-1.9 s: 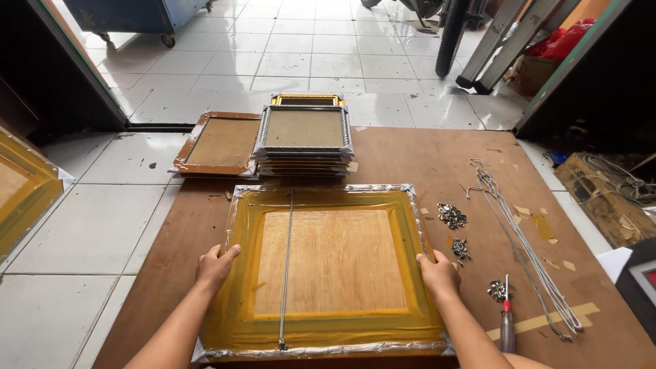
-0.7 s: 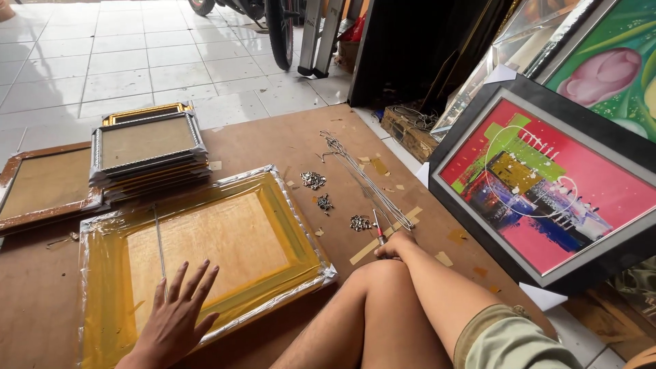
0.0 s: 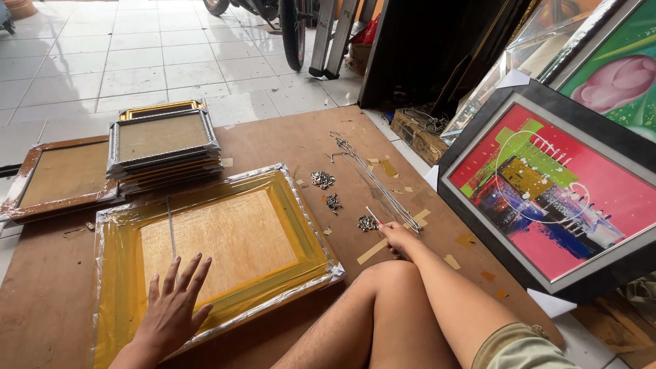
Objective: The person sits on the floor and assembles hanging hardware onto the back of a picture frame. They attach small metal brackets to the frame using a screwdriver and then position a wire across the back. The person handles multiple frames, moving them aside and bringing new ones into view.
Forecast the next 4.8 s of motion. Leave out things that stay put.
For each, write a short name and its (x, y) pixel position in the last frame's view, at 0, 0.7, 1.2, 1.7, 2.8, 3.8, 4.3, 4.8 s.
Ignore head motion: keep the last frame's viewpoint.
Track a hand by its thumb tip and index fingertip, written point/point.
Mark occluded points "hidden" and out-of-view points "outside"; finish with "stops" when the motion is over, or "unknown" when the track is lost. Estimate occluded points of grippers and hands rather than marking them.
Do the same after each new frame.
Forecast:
screwdriver with red and dark handle: (383, 228) (330, 202) (336, 203) (265, 212) (218, 278) (217, 287) (200, 299) (201, 296)
left hand: (213, 306)/(208, 258) (100, 309)/(47, 305) (127, 300)/(92, 315) (152, 305)/(153, 276) (175, 320)/(196, 311) (174, 322)/(199, 311) (168, 325)/(194, 296) (183, 322)/(194, 304)
right hand: (381, 223)/(382, 232) (324, 220)/(325, 220) (320, 218)/(322, 216) (255, 233)/(255, 211) (188, 284)/(181, 267) (176, 292)/(190, 276) (150, 304)/(188, 288) (174, 307)/(168, 305)

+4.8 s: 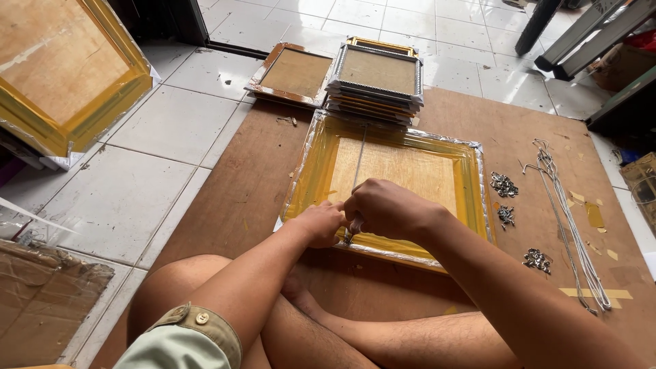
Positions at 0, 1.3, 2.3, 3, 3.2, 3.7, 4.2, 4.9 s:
left hand: (336, 239)/(348, 231) (348, 242)/(348, 237) (354, 246)/(342, 238) (343, 241)/(344, 233) stops
right hand: (361, 229)/(357, 225) (357, 226)/(359, 221) (344, 207)/(361, 208) (360, 220)/(350, 232) (360, 224)/(326, 197) (360, 215)/(368, 215) (360, 225)/(352, 235) (358, 213)/(367, 211)

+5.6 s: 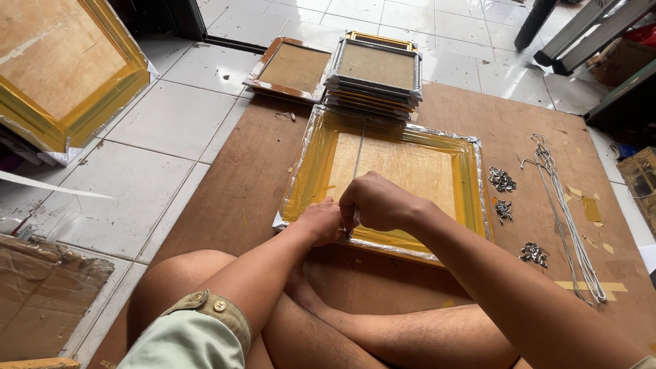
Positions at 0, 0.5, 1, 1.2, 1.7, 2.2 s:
right hand: (356, 214)/(345, 225) (346, 199)/(370, 210) (357, 215)/(358, 206) (358, 210)/(348, 212) (328, 207)/(352, 163) (355, 214)/(360, 209)

